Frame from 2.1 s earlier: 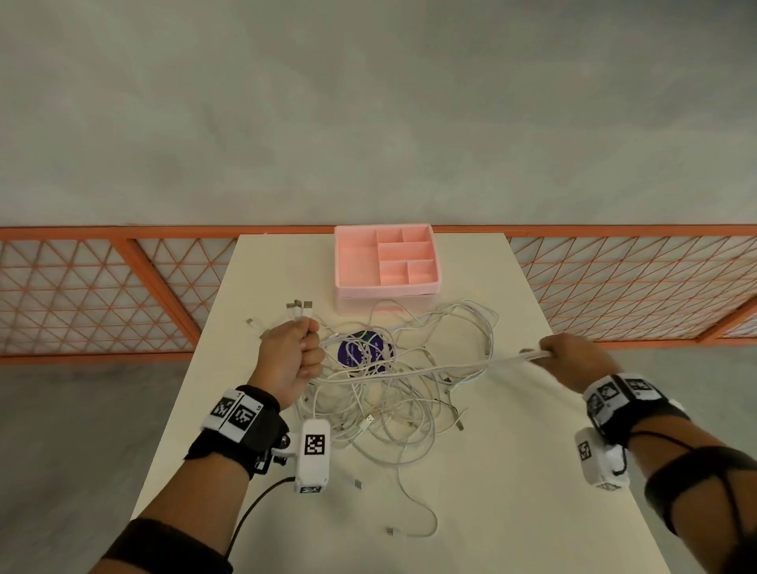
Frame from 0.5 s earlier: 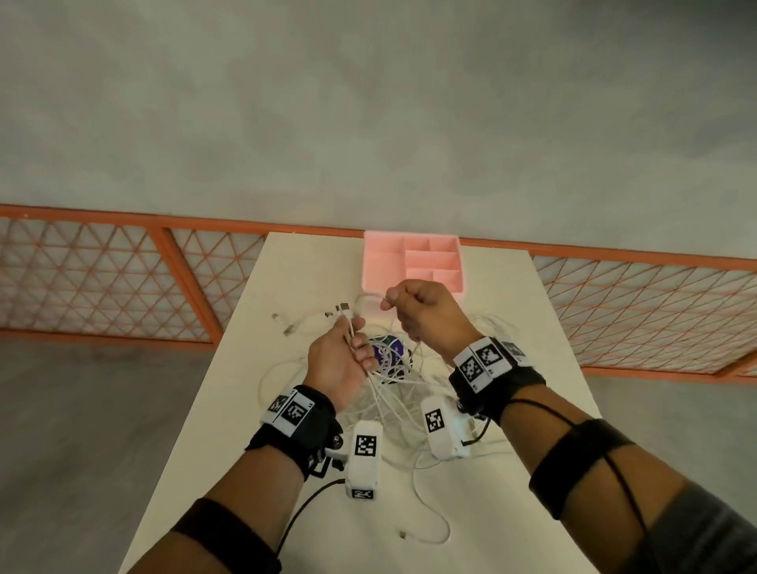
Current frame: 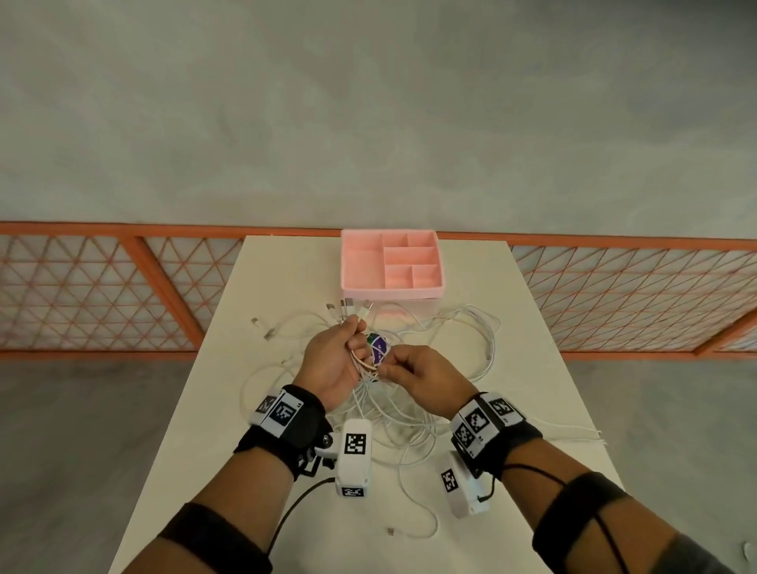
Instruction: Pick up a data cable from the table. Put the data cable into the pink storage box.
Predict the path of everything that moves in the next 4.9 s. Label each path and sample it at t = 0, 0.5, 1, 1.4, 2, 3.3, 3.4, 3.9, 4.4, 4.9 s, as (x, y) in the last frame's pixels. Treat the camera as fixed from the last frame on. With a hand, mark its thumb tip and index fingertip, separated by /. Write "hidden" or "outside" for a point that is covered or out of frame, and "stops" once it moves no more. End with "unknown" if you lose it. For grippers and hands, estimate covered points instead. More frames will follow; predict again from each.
bunch of white data cables: (363, 363) (324, 368) (363, 357) (383, 358) (368, 371) (407, 377) (403, 370) (385, 360) (381, 389) (385, 406)
left hand: (354, 318)/(364, 329) (311, 297)/(310, 316) (375, 288)/(373, 303) (397, 313)/(402, 314) (379, 323)/(384, 327) (392, 298)/(405, 321) (391, 301)/(406, 311) (344, 305)/(359, 305) (349, 332)/(360, 332) (385, 349)/(389, 350)
right hand: (378, 369)/(384, 380) (481, 358)/(483, 366) (430, 306)/(423, 304) (453, 268)/(455, 252) (513, 313)/(502, 294) (425, 371)/(427, 346) (385, 391)/(392, 398) (486, 398)/(519, 416) (640, 410)/(653, 438) (585, 450)/(587, 432)

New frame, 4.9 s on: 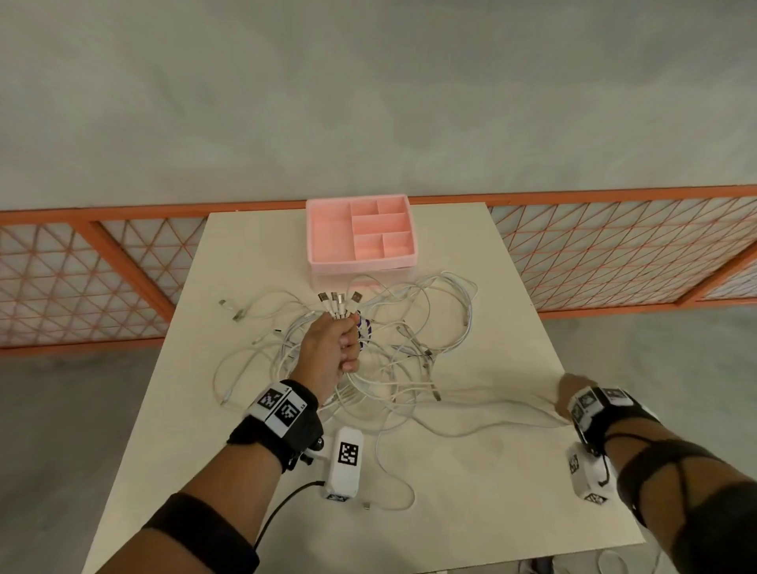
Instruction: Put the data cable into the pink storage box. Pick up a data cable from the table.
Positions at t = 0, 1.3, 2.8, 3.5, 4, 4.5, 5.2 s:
bunch of white data cables: (357, 381) (340, 375) (335, 374) (351, 384) (357, 346) (346, 375) (334, 352)
left hand: (350, 324)/(352, 325) (337, 318)/(348, 335) (333, 307)/(335, 321) (362, 322)/(371, 329) (366, 281)/(375, 292) (355, 311)/(365, 324) (332, 281)/(344, 288)
right hand: (561, 409)/(563, 390) (326, 332)/(338, 312) (395, 337)/(399, 340) (542, 110)/(542, 109) (384, 270)/(376, 264) (511, 81)/(496, 83) (394, 249)/(395, 205)

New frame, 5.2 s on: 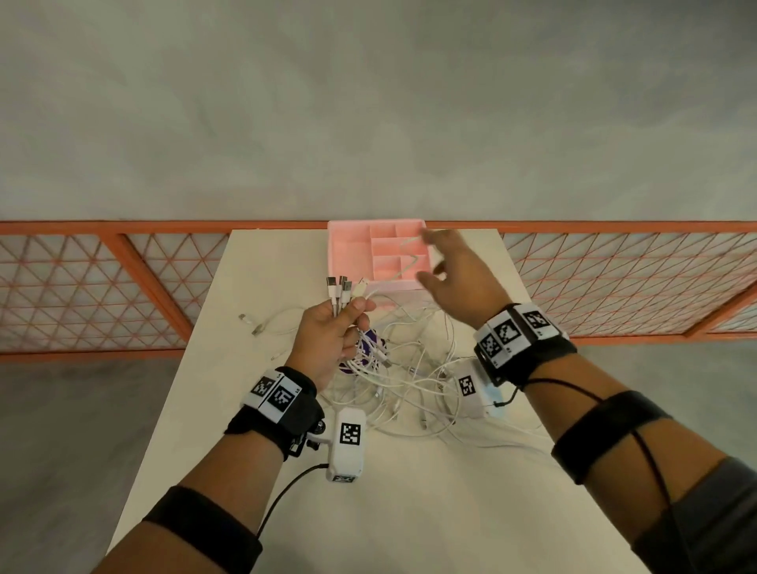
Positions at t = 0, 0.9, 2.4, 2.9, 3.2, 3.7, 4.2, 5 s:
bunch of white data cables: (358, 369) (365, 370) (344, 367) (345, 375) (363, 376) (371, 384) (358, 393) (372, 382)
left hand: (359, 301)/(371, 308) (355, 304)/(365, 310) (318, 302)/(337, 336) (329, 291)/(332, 326) (371, 299)/(371, 324) (384, 343)/(379, 347) (376, 385)/(360, 382) (385, 317)/(393, 324)
right hand: (419, 272)/(421, 231) (382, 322)/(381, 327) (438, 350)/(443, 355) (450, 318)/(446, 318) (400, 304)/(404, 296) (415, 327)/(404, 322) (459, 281)/(454, 279) (438, 321)/(424, 324)

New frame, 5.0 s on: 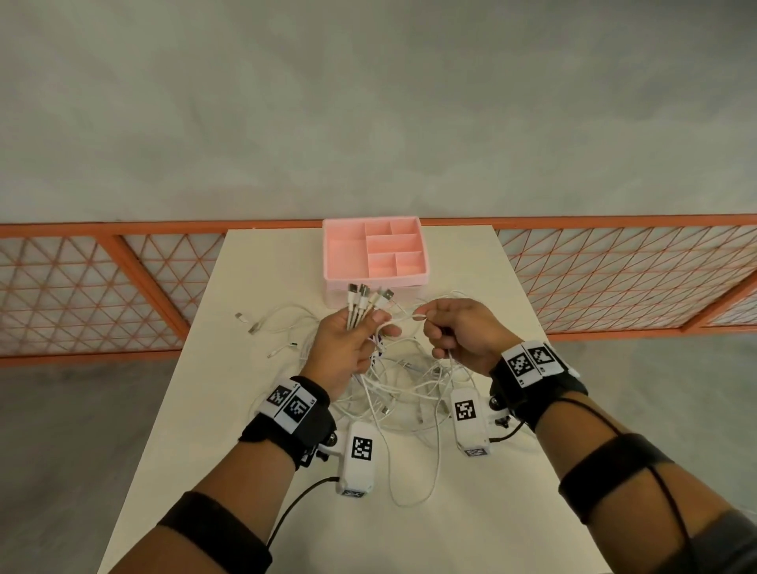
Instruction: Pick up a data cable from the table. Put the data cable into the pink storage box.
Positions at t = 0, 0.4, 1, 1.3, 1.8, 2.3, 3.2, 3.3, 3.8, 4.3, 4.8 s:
bunch of white data cables: (367, 376) (363, 390) (364, 391) (367, 390) (365, 385) (354, 381) (351, 366) (352, 371) (354, 429) (345, 426) (345, 415)
left hand: (378, 312)/(387, 319) (382, 334)/(382, 341) (389, 341)/(392, 347) (394, 358)/(384, 350) (379, 334)/(381, 340) (338, 311)/(352, 323) (304, 311)/(314, 323) (302, 315)/(309, 325) (341, 363)/(345, 378) (332, 357)/(337, 374) (340, 350)/(343, 365)
right hand: (431, 315)/(417, 319) (423, 327)/(415, 329) (410, 336)/(403, 346) (417, 342)/(412, 341) (430, 346)/(428, 348) (583, 340)/(594, 345) (405, 382)/(432, 394) (435, 388)/(465, 399) (542, 399)/(548, 408) (460, 401)/(472, 383) (435, 373)/(425, 377)

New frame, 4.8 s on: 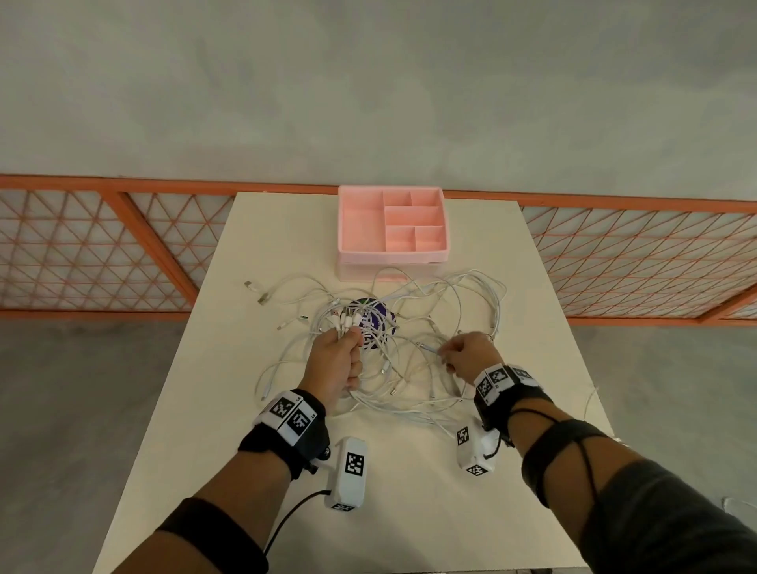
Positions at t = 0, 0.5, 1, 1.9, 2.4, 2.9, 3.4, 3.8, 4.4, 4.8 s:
bunch of white data cables: (357, 396) (371, 366) (363, 351) (345, 353) (374, 355) (370, 355) (349, 367) (372, 364) (353, 370) (357, 363)
left hand: (355, 328)/(358, 344) (364, 304)/(373, 317) (346, 303)/(364, 305) (328, 291)/(338, 299) (385, 287)/(400, 292) (372, 287)/(386, 289) (355, 304)/(368, 311) (386, 302)/(397, 311) (358, 307)/(367, 314) (368, 300)/(376, 303)
right hand: (451, 356)/(440, 360) (428, 295)/(419, 281) (437, 393)/(422, 389) (515, 323)/(514, 328) (432, 292)/(415, 297) (445, 301)/(417, 300) (503, 271)/(491, 252) (408, 296)/(407, 308) (570, 200)/(549, 198) (531, 268)/(516, 264)

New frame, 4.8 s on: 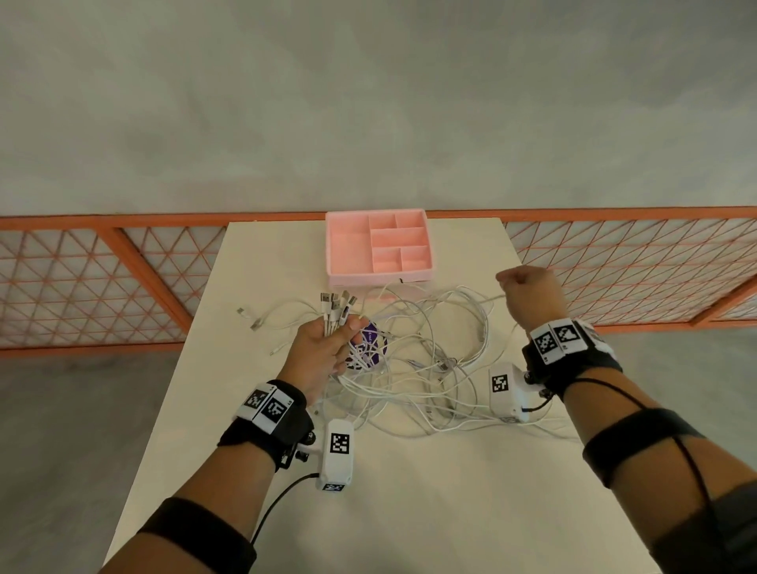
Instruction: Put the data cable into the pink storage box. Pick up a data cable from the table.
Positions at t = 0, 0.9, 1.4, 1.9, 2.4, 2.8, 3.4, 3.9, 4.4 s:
bunch of white data cables: (347, 383) (348, 384) (350, 394) (349, 389) (345, 395) (341, 397) (371, 379) (377, 383) (331, 401)
left hand: (354, 321)/(363, 323) (373, 328)/(376, 333) (368, 352)/(367, 353) (373, 338)/(371, 340) (374, 351)/(372, 349) (371, 350)/(370, 350) (396, 321)/(394, 326) (404, 337)/(396, 332) (346, 352)/(343, 362)
right hand: (510, 283)/(495, 279) (432, 177)/(425, 207) (561, 95)/(525, 121) (462, 295)/(474, 270) (420, 287)/(416, 296) (445, 256)/(441, 264) (403, 308)/(399, 316) (409, 329)/(414, 335) (515, 268)/(503, 271)

